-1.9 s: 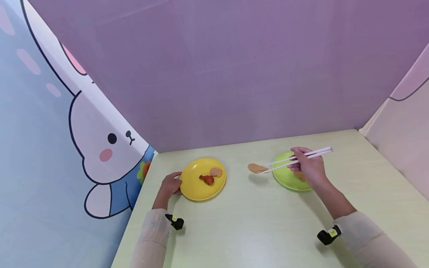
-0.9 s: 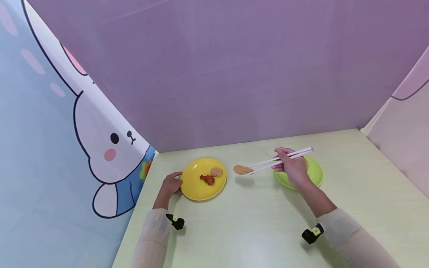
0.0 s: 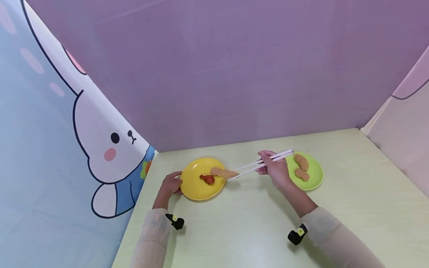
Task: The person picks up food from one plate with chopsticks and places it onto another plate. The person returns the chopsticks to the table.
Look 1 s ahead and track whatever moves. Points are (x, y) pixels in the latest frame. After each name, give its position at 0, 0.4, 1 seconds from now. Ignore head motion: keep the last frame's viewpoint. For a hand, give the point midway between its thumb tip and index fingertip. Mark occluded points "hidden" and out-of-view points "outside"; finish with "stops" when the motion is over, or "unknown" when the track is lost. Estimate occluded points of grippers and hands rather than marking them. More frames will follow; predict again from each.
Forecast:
pair of white chopsticks: (261, 164) (253, 166) (240, 171)
tan toy chicken wing: (229, 174) (221, 177) (212, 184)
right hand: (259, 154) (250, 156) (237, 162)

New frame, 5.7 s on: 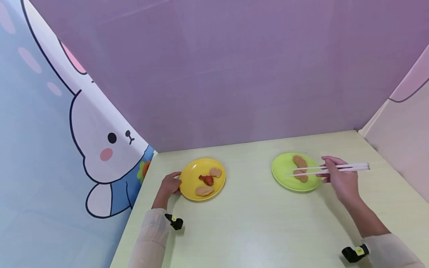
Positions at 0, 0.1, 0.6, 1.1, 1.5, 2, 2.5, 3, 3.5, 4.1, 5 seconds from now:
pair of white chopsticks: (327, 170) (330, 170) (337, 172) (341, 174) (341, 173) (339, 173) (340, 171) (335, 169) (326, 165) (311, 163) (281, 160)
tan toy chicken nugget: (301, 176) (301, 176) (301, 176) (301, 176) (301, 176) (299, 174) (297, 172) (292, 169) (283, 166) (269, 164) (245, 164)
right hand: (323, 159) (325, 160) (332, 161) (335, 162) (333, 162) (334, 162) (335, 160) (330, 158) (322, 155) (307, 152) (277, 150)

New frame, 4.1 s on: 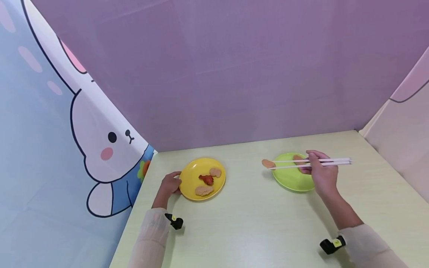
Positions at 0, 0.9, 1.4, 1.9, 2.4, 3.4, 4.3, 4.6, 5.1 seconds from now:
pair of white chopsticks: (311, 163) (281, 160) (262, 164) (248, 166) (237, 168) (221, 173) (221, 174) (224, 174) (234, 168)
tan toy chicken nugget: (269, 164) (244, 164) (229, 170) (217, 173) (208, 175) (196, 181) stops
right hand: (307, 152) (277, 150) (259, 154) (245, 156) (234, 158) (218, 165) (216, 166) (221, 165) (231, 159)

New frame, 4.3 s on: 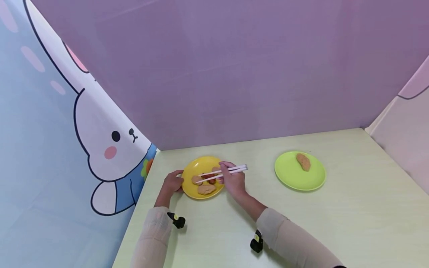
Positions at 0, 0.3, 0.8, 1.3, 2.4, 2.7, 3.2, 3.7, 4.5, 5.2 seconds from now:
pair of white chopsticks: (223, 173) (226, 173) (236, 167) (248, 165) (284, 159) (294, 157) (310, 157) (323, 158) (338, 163) (338, 166)
right hand: (218, 165) (222, 164) (233, 158) (246, 155) (281, 148) (290, 146) (306, 146) (320, 147) (338, 151) (336, 154)

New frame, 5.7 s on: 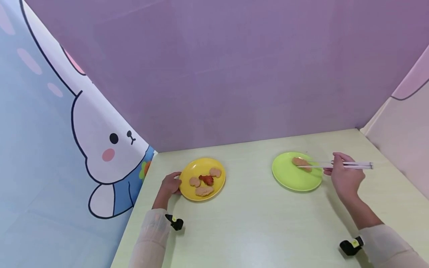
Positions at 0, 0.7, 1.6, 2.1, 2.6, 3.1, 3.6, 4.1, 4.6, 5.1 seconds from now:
pair of white chopsticks: (334, 165) (333, 164) (317, 159) (306, 158) (292, 157) (275, 158) (262, 158) (251, 158) (238, 158) (228, 160)
tan toy chicken wing: (302, 164) (299, 161) (282, 157) (272, 158) (259, 158) (245, 160) (235, 161) (225, 163) (215, 165) (208, 167)
right hand: (334, 154) (334, 152) (315, 149) (304, 148) (289, 147) (274, 147) (262, 148) (248, 148) (236, 150) (223, 152)

